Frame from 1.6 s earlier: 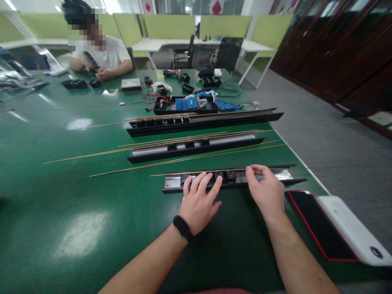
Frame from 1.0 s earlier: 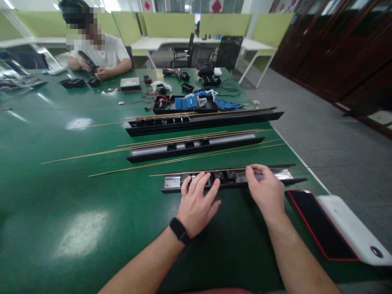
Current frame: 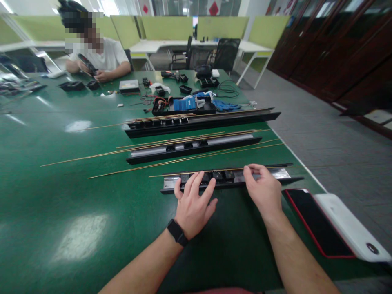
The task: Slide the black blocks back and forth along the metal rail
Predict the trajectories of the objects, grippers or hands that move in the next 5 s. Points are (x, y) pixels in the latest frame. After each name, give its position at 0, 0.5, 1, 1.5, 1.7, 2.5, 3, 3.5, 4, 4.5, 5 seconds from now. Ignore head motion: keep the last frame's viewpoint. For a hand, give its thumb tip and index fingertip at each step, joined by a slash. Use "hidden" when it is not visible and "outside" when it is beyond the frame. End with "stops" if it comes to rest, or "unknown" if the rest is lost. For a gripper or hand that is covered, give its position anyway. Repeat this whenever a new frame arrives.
thin brass rod: (243, 169) (243, 169) (243, 169) (243, 169) (243, 170) (247, 169) (252, 168) stops
right hand: (246, 167)/(248, 166) (246, 167)/(248, 166) (245, 167)/(247, 167) (245, 167)/(248, 166) (245, 167)/(248, 166) (249, 166)/(251, 167) (254, 166)/(256, 167) stops

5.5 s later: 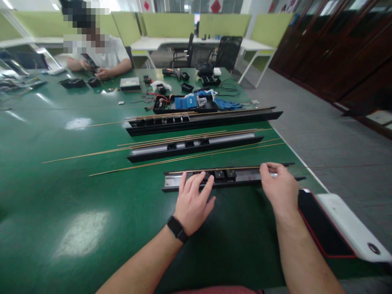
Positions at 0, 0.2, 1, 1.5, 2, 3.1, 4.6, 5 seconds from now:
right hand: (263, 165)/(264, 166) (263, 165)/(264, 166) (260, 165)/(260, 166) (263, 165)/(264, 166) (266, 165)/(267, 166) (270, 165)/(271, 166) (259, 165)/(259, 167) (253, 166)/(254, 167)

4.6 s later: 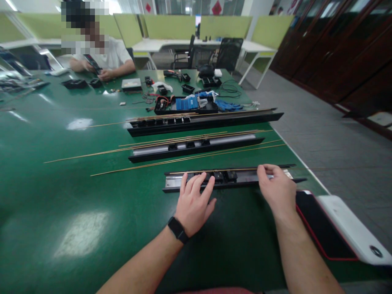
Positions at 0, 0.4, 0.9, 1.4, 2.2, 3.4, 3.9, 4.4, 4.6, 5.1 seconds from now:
thin brass rod: (258, 168) (254, 169) (248, 169) (242, 169) (235, 170) (225, 170) (222, 170) (219, 171) (216, 170) (213, 171)
right hand: (260, 167)/(260, 168) (254, 167)/(255, 168) (248, 168)/(250, 167) (242, 171)/(243, 166) (244, 170)/(244, 166) (238, 172)/(238, 166) (239, 173)/(239, 167) (240, 172)/(241, 166) (236, 175)/(236, 166) (237, 175)/(237, 166)

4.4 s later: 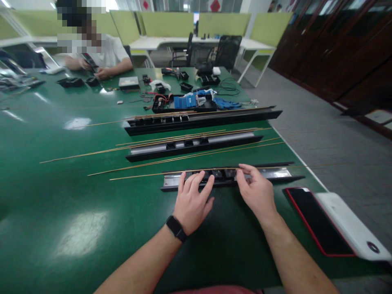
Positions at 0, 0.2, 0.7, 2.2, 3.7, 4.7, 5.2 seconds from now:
thin brass rod: (217, 169) (214, 169) (211, 169) (206, 169) stops
right hand: (239, 170)/(240, 165) (234, 173)/(234, 164) (235, 173)/(235, 164) (236, 172)/(236, 164) (228, 178)/(235, 165) stops

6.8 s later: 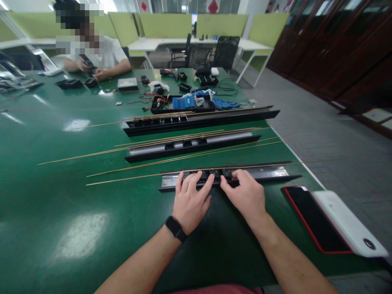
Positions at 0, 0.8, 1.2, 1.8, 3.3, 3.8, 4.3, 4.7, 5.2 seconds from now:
right hand: (225, 176)/(231, 180) (231, 172)/(237, 174) (233, 170)/(240, 164) (238, 168)/(245, 163) (240, 170)/(243, 164) (215, 180)/(213, 164) (214, 178)/(212, 168) (216, 178)/(213, 167) (246, 162)/(249, 156)

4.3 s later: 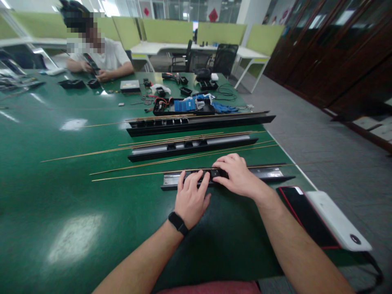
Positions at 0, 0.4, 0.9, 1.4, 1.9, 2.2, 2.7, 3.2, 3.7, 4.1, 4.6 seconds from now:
thin brass rod: (206, 169) (206, 169) (206, 169) (204, 169) (201, 169) (199, 169) (197, 168) (194, 169) (192, 170) (190, 170) (188, 170)
right hand: (214, 177)/(212, 168) (216, 177)/(213, 167) (245, 163)/(247, 157) (251, 164)/(251, 167) (247, 166)/(246, 168) (243, 167)/(241, 167) (237, 168)/(237, 166) (239, 167)/(238, 164) (237, 168)/(237, 163) (233, 170)/(231, 165) (231, 171)/(230, 165)

